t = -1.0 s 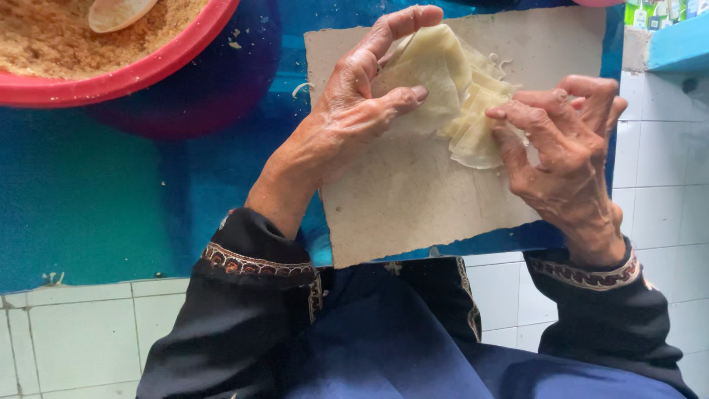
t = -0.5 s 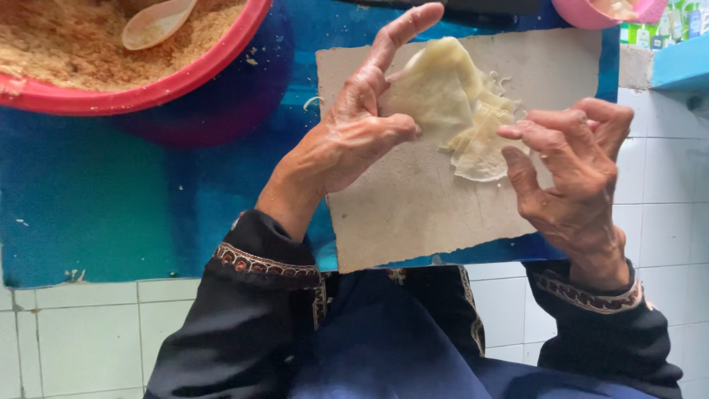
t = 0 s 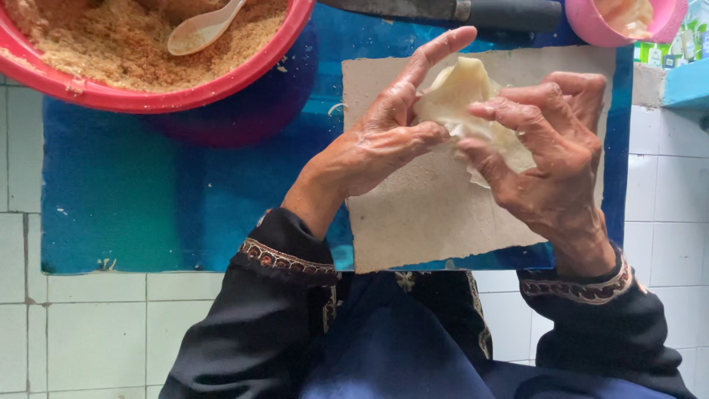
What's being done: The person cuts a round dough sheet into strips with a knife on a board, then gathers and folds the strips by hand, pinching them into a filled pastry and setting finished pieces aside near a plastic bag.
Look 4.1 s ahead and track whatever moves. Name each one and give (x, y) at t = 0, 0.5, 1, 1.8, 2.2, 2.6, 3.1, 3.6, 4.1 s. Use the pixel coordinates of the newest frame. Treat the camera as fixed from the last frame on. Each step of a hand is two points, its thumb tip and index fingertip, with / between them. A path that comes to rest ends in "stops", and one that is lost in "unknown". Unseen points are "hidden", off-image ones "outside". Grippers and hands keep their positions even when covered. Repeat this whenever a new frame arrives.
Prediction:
stack of thin dough wrappers: (456, 94) (448, 104) (460, 110) (439, 109) (438, 109) (437, 113) (436, 112) (442, 100) (449, 101)
single thin dough wrapper: hidden (498, 116) (567, 105) (489, 104) (483, 101) (477, 106) (476, 105) (486, 117) (489, 112)
left hand: (443, 143)/(464, 31) (455, 134)/(475, 61) (461, 129)/(487, 72) (469, 109)/(475, 111) (471, 112)/(469, 116) (471, 120)/(464, 120) (476, 122)/(466, 113) (467, 107)/(475, 71) (476, 128)/(475, 123)
right hand: (456, 147)/(477, 110) (533, 98)/(519, 96) (608, 95)/(596, 80) (496, 112)/(503, 105) (495, 116)/(497, 109) (491, 117)/(493, 107) (487, 120)/(487, 104) (509, 127)/(504, 111) (521, 107)/(522, 100)

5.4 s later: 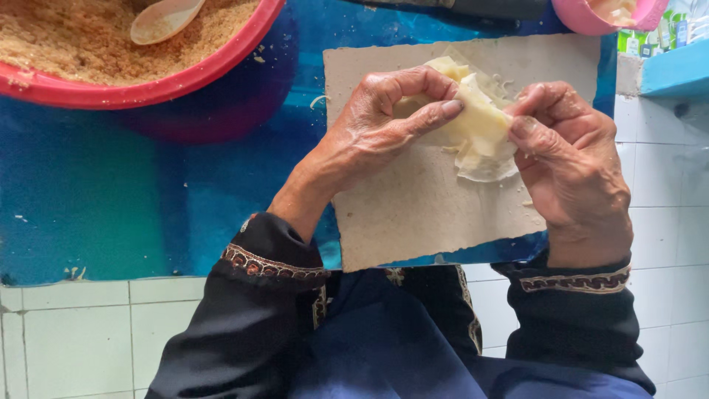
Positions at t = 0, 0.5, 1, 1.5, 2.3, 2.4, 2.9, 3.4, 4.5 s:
stack of thin dough wrappers: (434, 98) (437, 110) (440, 91) (433, 69) (449, 105) (450, 105) (444, 120) (450, 130) (449, 133)
single thin dough wrapper: (485, 113) (545, 93) (497, 160) (487, 170) stops
left hand: (459, 109)/(461, 106) (456, 99)/(469, 79) (446, 87)/(443, 23) (411, 98)/outside (450, 130)/(464, 27) (465, 145)/(474, 25) (447, 100)/(472, 62) (458, 98)/(477, 82) (456, 99)/(473, 109)
right hand: (522, 126)/(525, 112) (535, 121)/(578, 86) (508, 169)/(514, 159) (512, 177)/(522, 155) (468, 110)/(480, 86) (463, 122)/(479, 87) (461, 125)/(477, 96) (478, 96)/(494, 93) (471, 152)/(493, 113)

